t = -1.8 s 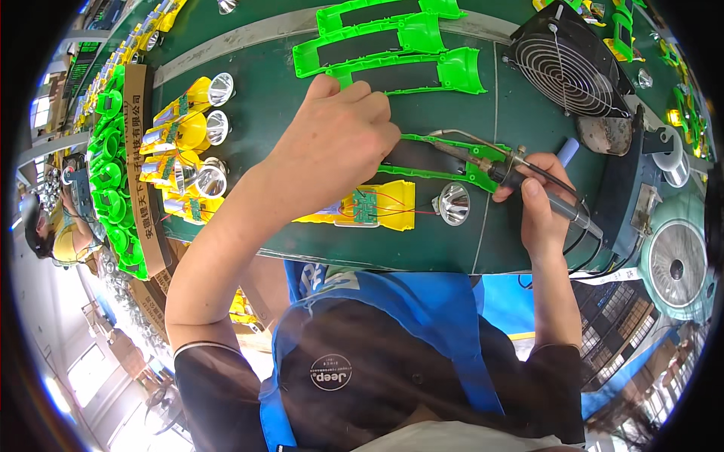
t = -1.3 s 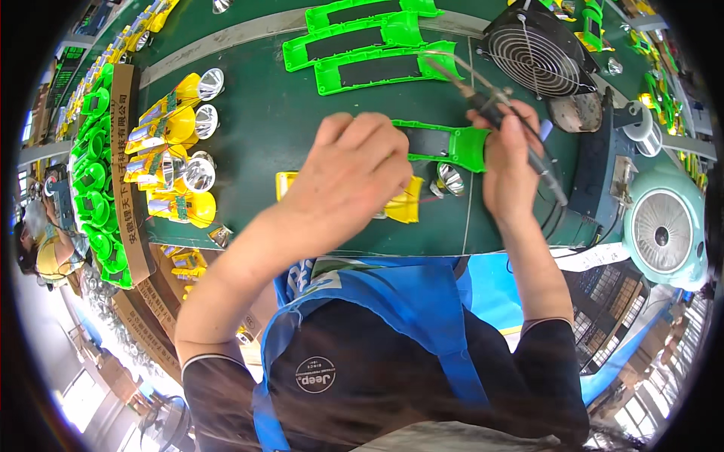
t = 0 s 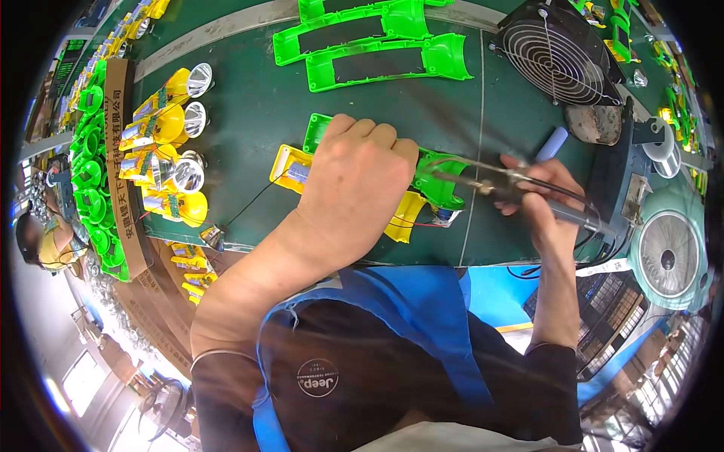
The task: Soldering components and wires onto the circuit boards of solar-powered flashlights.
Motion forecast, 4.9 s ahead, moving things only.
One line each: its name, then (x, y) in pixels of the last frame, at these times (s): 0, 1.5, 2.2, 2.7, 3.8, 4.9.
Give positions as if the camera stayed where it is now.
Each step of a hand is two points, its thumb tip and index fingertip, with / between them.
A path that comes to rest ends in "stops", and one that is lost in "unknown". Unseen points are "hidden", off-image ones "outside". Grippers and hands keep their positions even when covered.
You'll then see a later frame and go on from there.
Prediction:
soldering iron: (526, 197) (497, 205) (485, 214) (509, 196) (509, 165) (486, 175)
green solar panel shell: (396, 158) (383, 149) (383, 149) (383, 149) outside outside
yellow flashlight body with circuit board: (351, 194) (366, 204) (365, 210) (367, 204) outside outside
green solar panel shell: (385, 63) (385, 63) (385, 63) (385, 63) (433, 142) (431, 148)
yellow flashlight body with circuit board: hidden hidden hidden hidden outside (353, 2)
left hand: (391, 167)/(392, 168) (343, 209)/(349, 208) (349, 208)/(350, 207) (344, 207)/(349, 206) (297, 38)/outside (366, 19)/outside
right hand: (522, 192)/(522, 182) (494, 196)/(488, 188) (466, 208)/(469, 197) (515, 193)/(507, 176) (488, 165)/(511, 142) (458, 171)/(487, 151)

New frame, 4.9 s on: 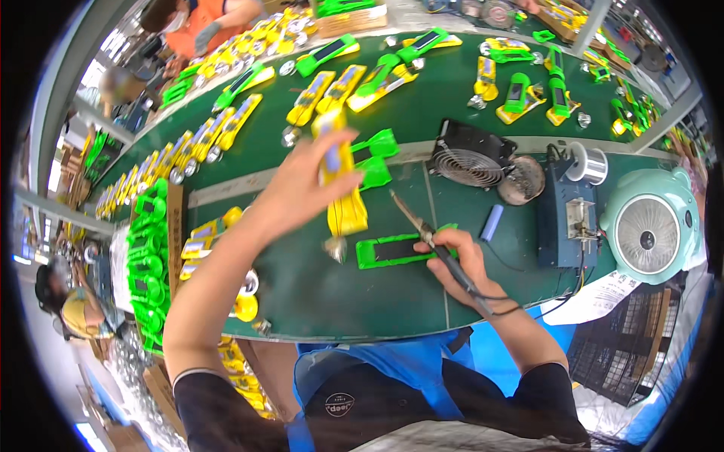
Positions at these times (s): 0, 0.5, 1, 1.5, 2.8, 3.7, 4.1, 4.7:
soldering iron: (443, 255) (471, 227) (459, 281) (456, 286) (454, 222) (454, 246) (450, 247) (465, 245)
green solar panel shell: (402, 249) (371, 222) (371, 222) (371, 222) (374, 223) (392, 245) stops
yellow flashlight body with circuit board: (337, 172) (358, 267) (370, 271) (365, 272) (373, 283) stops
left hand: (346, 179)/(349, 140) (335, 273)/(340, 257) (363, 272)/(360, 264) (364, 277)/(362, 273) (379, 263)/(374, 252) (358, 238)/(359, 236) stops
right hand: (426, 260)/(437, 239) (464, 250)/(480, 217) (450, 276)/(453, 267) (443, 283)/(449, 273) (439, 225)/(450, 204) (440, 238)/(443, 237) (437, 240)/(439, 236) (461, 241)/(463, 233)

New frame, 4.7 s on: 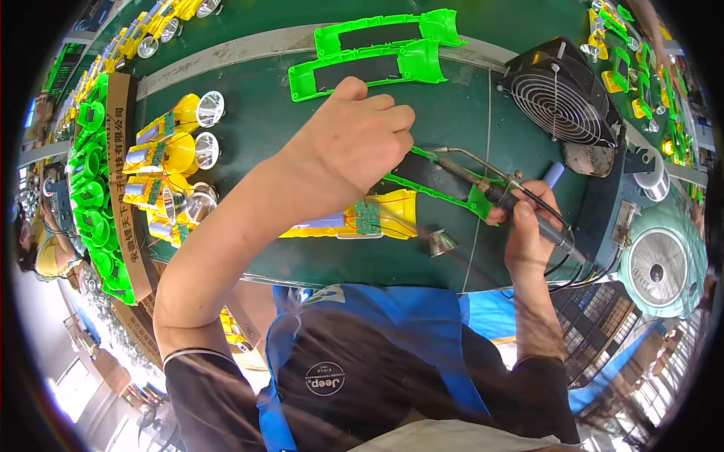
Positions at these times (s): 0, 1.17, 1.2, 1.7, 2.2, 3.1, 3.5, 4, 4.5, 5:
soldering iron: (517, 207) (500, 193) (499, 197) (540, 215) (532, 221) (515, 226) (524, 215) (528, 242) (514, 241) (508, 246)
green solar panel shell: (432, 177) (417, 177) (416, 179) (409, 186) (409, 188) (417, 186) stops
yellow flashlight body with circuit board: (351, 218) (351, 218) (351, 218) (351, 218) (351, 218) (351, 218) (351, 218) (397, 234) (400, 233) (403, 237)
left hand: (374, 155)/(383, 154) (424, 223)/(440, 215) (427, 215)/(443, 208) (420, 201)/(429, 198) (424, 203)/(426, 201) (427, 192)/(421, 197) (300, 231)/(290, 187) (376, 251)/(389, 247) (386, 242)/(394, 242) (386, 240)/(389, 241)
right hand: (517, 203)/(516, 189) (501, 185)/(497, 164) (494, 189)/(489, 166) (535, 204)/(528, 198) (515, 215)/(517, 207) (516, 228)/(514, 200) (533, 219)/(528, 192) (533, 242)/(527, 220) (503, 234)/(499, 224) (496, 241)/(495, 230)

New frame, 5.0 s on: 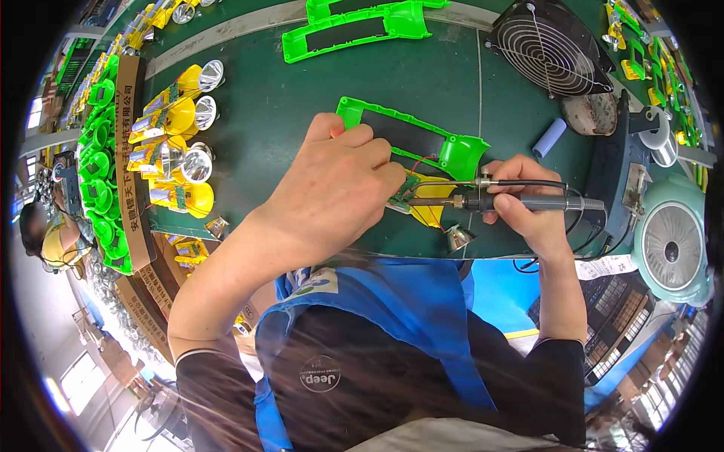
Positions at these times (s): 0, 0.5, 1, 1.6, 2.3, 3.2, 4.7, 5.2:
soldering iron: (509, 202) (527, 192) (499, 91) (499, 154) (477, 169) (582, 182) (506, 219) (503, 222)
green solar panel shell: (412, 137) (412, 137) (405, 152) outside outside stops
yellow flashlight body with circuit board: (394, 190) (396, 191) (396, 187) outside outside stops
green solar panel shell: (353, 33) (353, 33) (353, 33) (419, 124) (402, 138) (400, 83) stops
yellow flashlight body with circuit board: hidden hidden outside outside outside (358, 153) (389, 148) (389, 149)
left hand: (376, 193)/(378, 193) (378, 191)/(385, 190) (359, 179)/(366, 143) outside outside (325, 181)/(346, 139) (387, 158)/(388, 151) (384, 155)/(387, 151)
right hand: (495, 196)/(494, 186) (523, 185)/(516, 171) (463, 82)/(481, 53) (477, 158)/(495, 130) (445, 172)/(463, 149) (549, 215)/(593, 180) (490, 212)/(498, 202) (483, 219)/(496, 207)

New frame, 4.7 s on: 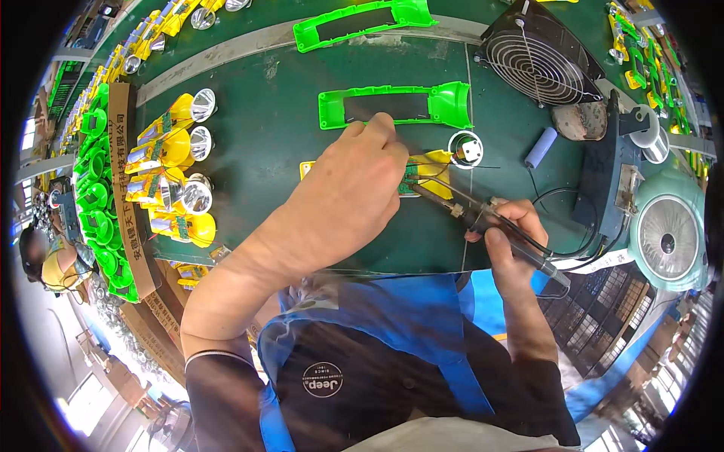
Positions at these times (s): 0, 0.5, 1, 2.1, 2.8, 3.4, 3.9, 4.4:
soldering iron: (501, 232) (498, 235) (650, 265) (456, 143) (491, 154) (498, 156) (521, 173) (519, 133)
green solar panel shell: (393, 106) (393, 106) (393, 106) (406, 132) (405, 151) (415, 151) (414, 146) (427, 146)
yellow flashlight body with circuit board: (385, 175) (384, 176) (390, 175) (352, 195) stops
left hand: (382, 181)/(383, 176) (379, 179)/(382, 176) (385, 177)/(386, 174) (361, 156)/(364, 144) (351, 145)/(356, 143) (358, 140)/(362, 143) (353, 140)/(352, 141) (380, 178)/(385, 178)
right hand: (486, 226)/(493, 215) (479, 233)/(491, 220) (661, 271)/(663, 255) (428, 148)/(441, 122) (467, 142)/(467, 140) (491, 143)/(489, 140) (520, 168)/(517, 153) (519, 126)/(509, 110)

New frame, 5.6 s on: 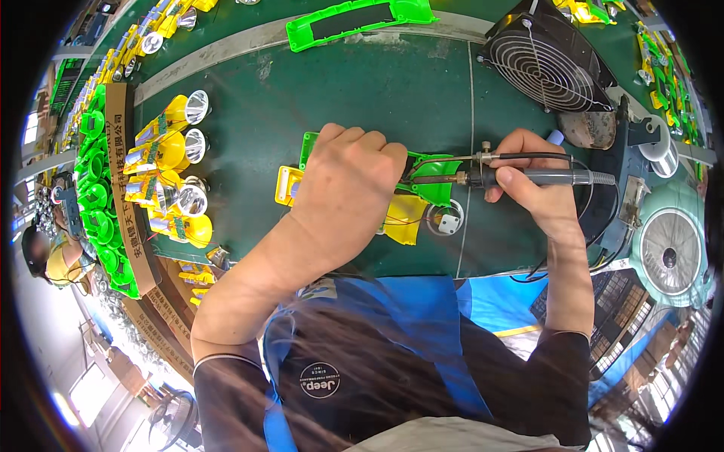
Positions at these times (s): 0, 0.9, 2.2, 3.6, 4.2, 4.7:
soldering iron: (518, 176) (498, 195) (495, 200) (527, 159) (414, 41) (488, 161)
green solar panel shell: (379, 169) (382, 165) (379, 159) (379, 159) (365, 187) outside
yellow flashlight body with circuit board: (353, 203) (353, 203) (363, 210) (360, 208) (359, 219) outside
green solar panel shell: (358, 20) (358, 20) (358, 20) (358, 20) (352, 21) (419, 128)
left hand: (389, 167)/(386, 173) (388, 164)/(383, 167) (348, 216)/(355, 212) (352, 216)/(361, 206) (325, 229)/(323, 200) (329, 6)/outside
right hand: (497, 170)/(498, 164) (498, 192)/(492, 171) (486, 192)/(480, 182) (526, 157)/(518, 132) (382, 39)/(393, 10) (468, 157)/(487, 136)

